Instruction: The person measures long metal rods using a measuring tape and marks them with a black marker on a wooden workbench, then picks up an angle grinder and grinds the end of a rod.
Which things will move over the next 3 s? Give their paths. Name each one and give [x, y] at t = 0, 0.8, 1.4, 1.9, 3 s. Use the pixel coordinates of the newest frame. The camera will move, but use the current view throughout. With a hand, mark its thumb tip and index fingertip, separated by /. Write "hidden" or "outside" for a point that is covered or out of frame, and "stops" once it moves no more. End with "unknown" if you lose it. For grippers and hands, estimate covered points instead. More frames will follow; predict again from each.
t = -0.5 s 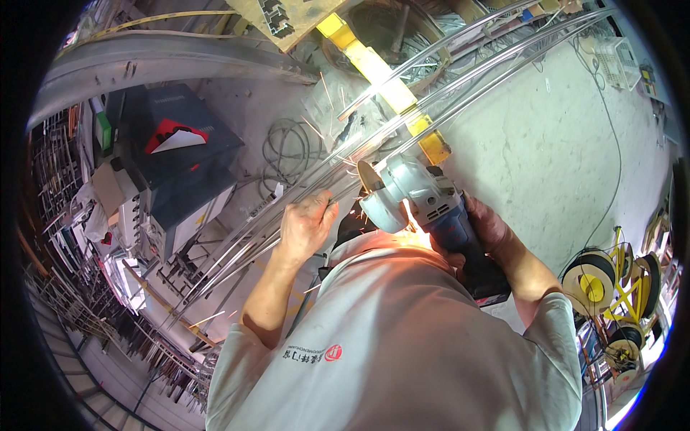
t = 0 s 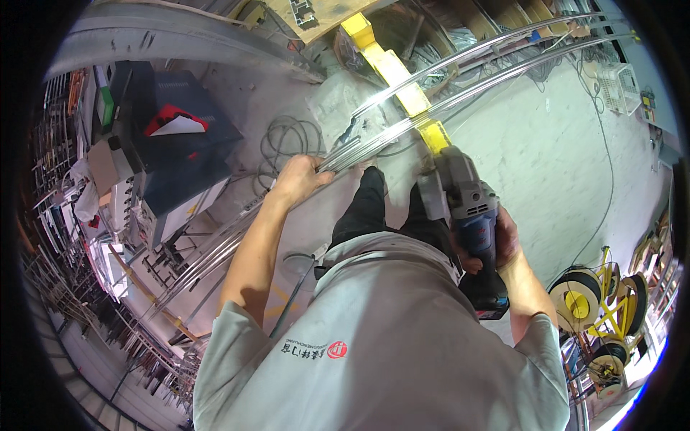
blue and silver angle grinder: [472, 221] [482, 227] [471, 229] [451, 230] [455, 227]
shorter metal rod piece: [243, 222] [218, 206] [243, 210] [243, 210] hidden
left hand: [327, 176]/[324, 168] [286, 157]/[272, 135] [349, 165]/[343, 163] [348, 185]/[342, 179] [347, 183]/[341, 176]
right hand: [494, 195]/[456, 221] [506, 205]/[463, 224] [492, 208]/[456, 226] [483, 205]/[440, 233] [489, 206]/[444, 233]

